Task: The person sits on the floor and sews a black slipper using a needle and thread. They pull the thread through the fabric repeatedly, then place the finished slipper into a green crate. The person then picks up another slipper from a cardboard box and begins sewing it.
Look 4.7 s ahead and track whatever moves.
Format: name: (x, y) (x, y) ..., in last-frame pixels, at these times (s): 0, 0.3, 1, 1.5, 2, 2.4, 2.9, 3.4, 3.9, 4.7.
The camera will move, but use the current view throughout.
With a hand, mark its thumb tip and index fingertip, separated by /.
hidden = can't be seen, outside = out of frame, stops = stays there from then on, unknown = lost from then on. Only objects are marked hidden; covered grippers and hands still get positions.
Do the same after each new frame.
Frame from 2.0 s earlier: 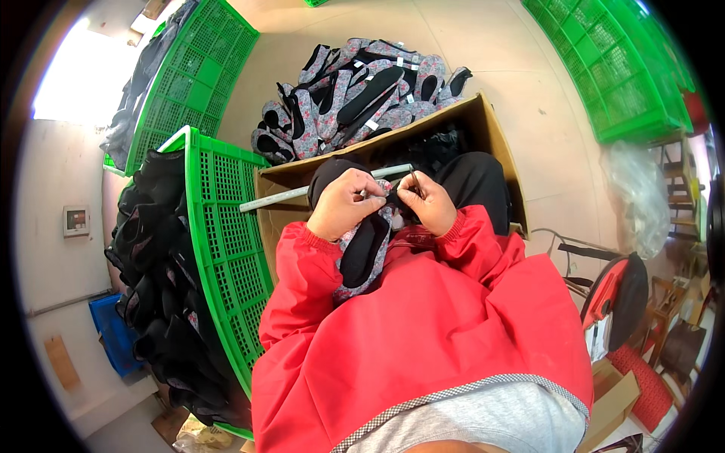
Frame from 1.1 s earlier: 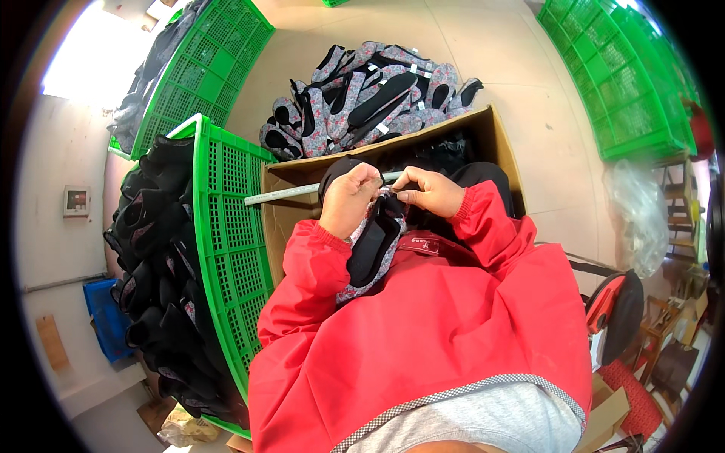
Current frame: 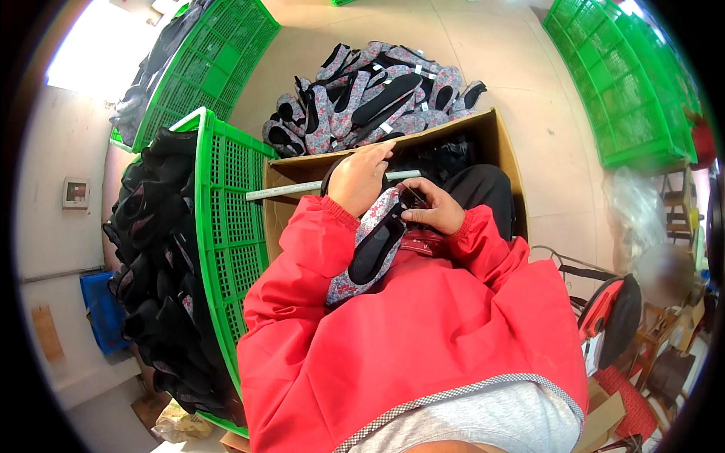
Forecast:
black and floral fabric slipper: (372, 247) (375, 247) (376, 244) (386, 231) (385, 229) (384, 222) (384, 219) (385, 219) (385, 218) (379, 247)
small black thread snips: (413, 196) (413, 191) (414, 190) (410, 193) (418, 190) (404, 223) (397, 220) (398, 219) (402, 232) (429, 216)
left hand: (385, 160)/(387, 153) (389, 213)/(382, 203) (375, 209)/(373, 211) (375, 216)/(372, 215) (375, 223)/(374, 217) (375, 224)/(375, 218) (379, 225)/(379, 219) (382, 225)/(381, 221) (382, 228)/(381, 224) (411, 200)/(415, 200)
right hand: (405, 215)/(399, 191) (403, 210)/(399, 186) (403, 208)/(399, 183) (403, 212)/(396, 191) (422, 181)/(407, 180) (407, 227)/(402, 220) (402, 220)/(408, 220) (402, 220)/(409, 217) (409, 241)/(411, 229) (412, 228)/(413, 224)

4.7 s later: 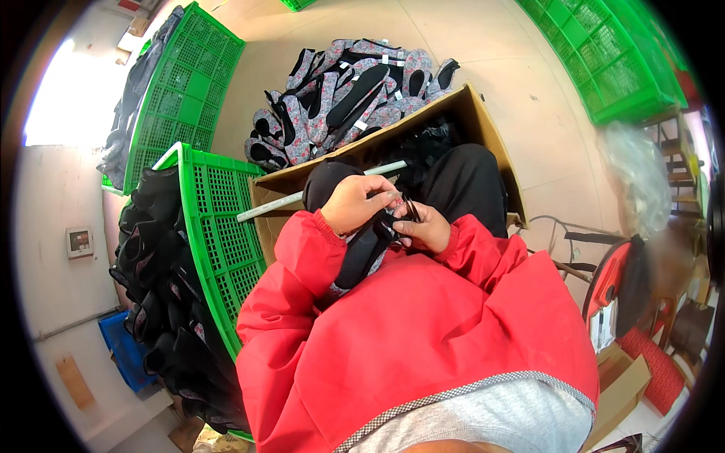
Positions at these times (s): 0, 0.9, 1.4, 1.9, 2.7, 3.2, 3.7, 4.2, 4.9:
small black thread snips: (411, 210) (437, 189) (399, 228) (391, 224) (387, 219) (386, 218) (387, 216) (396, 214) (392, 235)
left hand: (390, 197)/(394, 196) (380, 214)/(374, 218) (381, 205)/(377, 214) (382, 204)/(378, 213) (384, 202)/(382, 210) (385, 201)/(383, 208) (385, 200)/(384, 208) (366, 195)/(372, 186) (365, 232)/(367, 219)
right hand: (396, 225)/(397, 221) (427, 194)/(415, 202) (403, 232)/(400, 231) (393, 225)/(392, 227) (391, 221)/(388, 223) (391, 221)/(389, 223) (393, 218)/(391, 221) (404, 216)/(400, 219) (397, 241)/(392, 234)

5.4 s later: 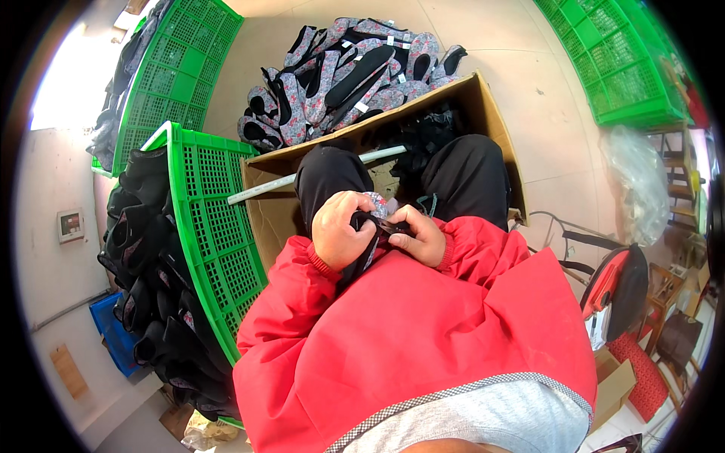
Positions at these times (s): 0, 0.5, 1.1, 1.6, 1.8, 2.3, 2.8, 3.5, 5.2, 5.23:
black and floral fabric slipper: (369, 236) (370, 236) (369, 234) (371, 231) (360, 221) (363, 202) (374, 210) (379, 210) (394, 201) (395, 201)
small black thread snips: (391, 228) (386, 226) (397, 211) (395, 204) (391, 192) (378, 179) (399, 185) (391, 194) (407, 198) (409, 198)
left hand: (363, 218)/(365, 208) (365, 219)/(363, 209) (359, 221)/(356, 214) (366, 222)/(365, 222) (357, 203)/(347, 200) (354, 188)/(348, 187) (364, 208)/(370, 202) (374, 209)/(378, 202) (397, 211)/(399, 210) (398, 212)/(400, 210)
right hand: (391, 240)/(390, 225) (388, 235)/(387, 228) (405, 207)/(397, 202) (399, 212)/(394, 199) (375, 219)/(379, 182) (363, 196)/(372, 160) (405, 187)/(397, 181) (394, 201)/(399, 188) (413, 203)/(418, 196) (415, 203)/(419, 197)

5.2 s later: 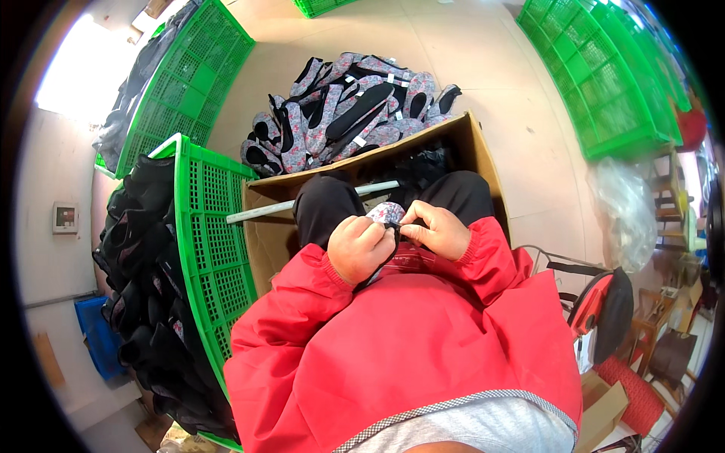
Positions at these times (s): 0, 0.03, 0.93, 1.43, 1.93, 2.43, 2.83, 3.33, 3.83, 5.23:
black and floral fabric slipper: (385, 229) (387, 229) (396, 219) (387, 242) (382, 264) (402, 253) (385, 229) (342, 225) (339, 238) (343, 251)
small black thread snips: (398, 226) (399, 227) (420, 168) (415, 185) (404, 214) (394, 200) (392, 209) (390, 218) (384, 230) (379, 235)
left hand: (388, 238)/(389, 237) (388, 239)/(390, 237) (383, 185)/(389, 165) (375, 200)/(378, 179) (378, 257)/(382, 250) (388, 252)/(408, 239) (383, 238)/(382, 202) (329, 212)/(322, 225) (320, 232)/(318, 227) (341, 209)/(339, 204)
right hand: (403, 232)/(407, 225) (405, 232)/(409, 226) (408, 187)/(409, 158) (414, 195)/(399, 180) (406, 236)/(392, 232) (391, 221)/(378, 217) (384, 214)/(372, 212) (373, 243)/(374, 226) (370, 241)/(376, 232) (367, 243)/(374, 234)

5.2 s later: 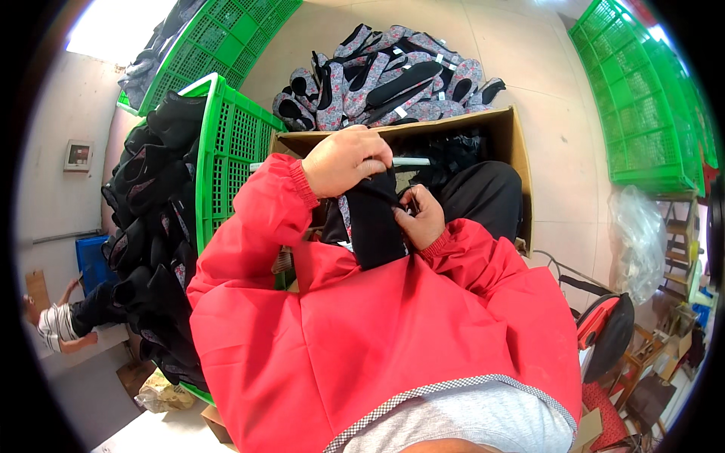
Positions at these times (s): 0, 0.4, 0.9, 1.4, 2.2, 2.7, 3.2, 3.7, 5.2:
small black thread snips: (409, 206) (409, 206) (399, 198) (400, 184) (395, 179) (393, 179) (398, 181) (404, 195) (420, 203)
left hand: (381, 170)/(380, 165) (379, 186)/(376, 181) (385, 172)/(380, 168) (385, 163)/(382, 159) (383, 161)/(380, 157) (384, 161)/(380, 158) (388, 153)/(385, 150) (400, 149)/(407, 143) (360, 211)/(354, 209)
right hand: (395, 212)/(404, 204) (395, 212)/(404, 205) (396, 208)/(404, 197) (403, 192)/(404, 180) (394, 187)/(395, 180) (392, 187)/(395, 180) (394, 195)/(397, 181) (394, 204)/(399, 192) (404, 209)/(414, 211)

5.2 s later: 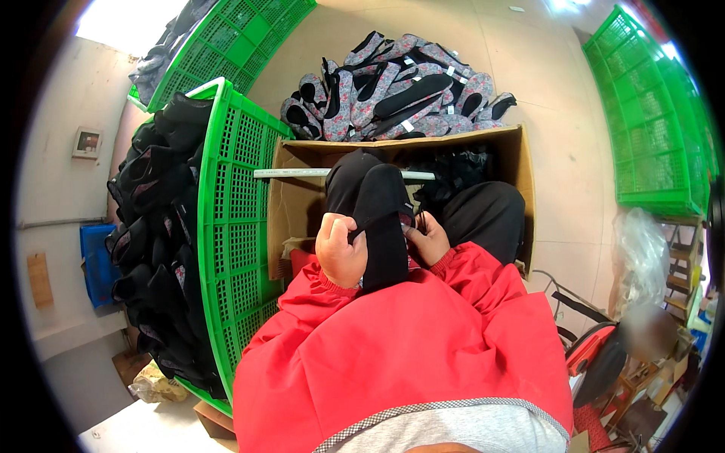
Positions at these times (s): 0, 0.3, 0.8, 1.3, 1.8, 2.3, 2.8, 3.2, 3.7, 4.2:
black and floral fabric slipper: (381, 224) (380, 220) (333, 198) (343, 199) (341, 198) (343, 196) (346, 194) (346, 193) (346, 193) (344, 187)
small black thread snips: (420, 222) (423, 223) (436, 217) (433, 210) (414, 202) (461, 175) (425, 204) (422, 204) (424, 199) (461, 194)
left hand: (358, 229)/(351, 228) (363, 220)/(356, 217) (305, 193)/(314, 188) (359, 211)/(358, 206) (364, 207)/(363, 198) (368, 206)/(365, 201) (373, 205)/(368, 206) (375, 205)/(368, 211) (378, 205)/(372, 204) (334, 183)/(337, 183)
right hand: (404, 227)/(414, 229) (405, 225)/(408, 223) (415, 223)/(412, 208) (407, 219)/(408, 204) (401, 213)/(401, 195) (447, 171)/(433, 162) (425, 213)/(428, 198) (413, 216)/(417, 194) (422, 203)/(422, 190) (445, 192)/(438, 202)

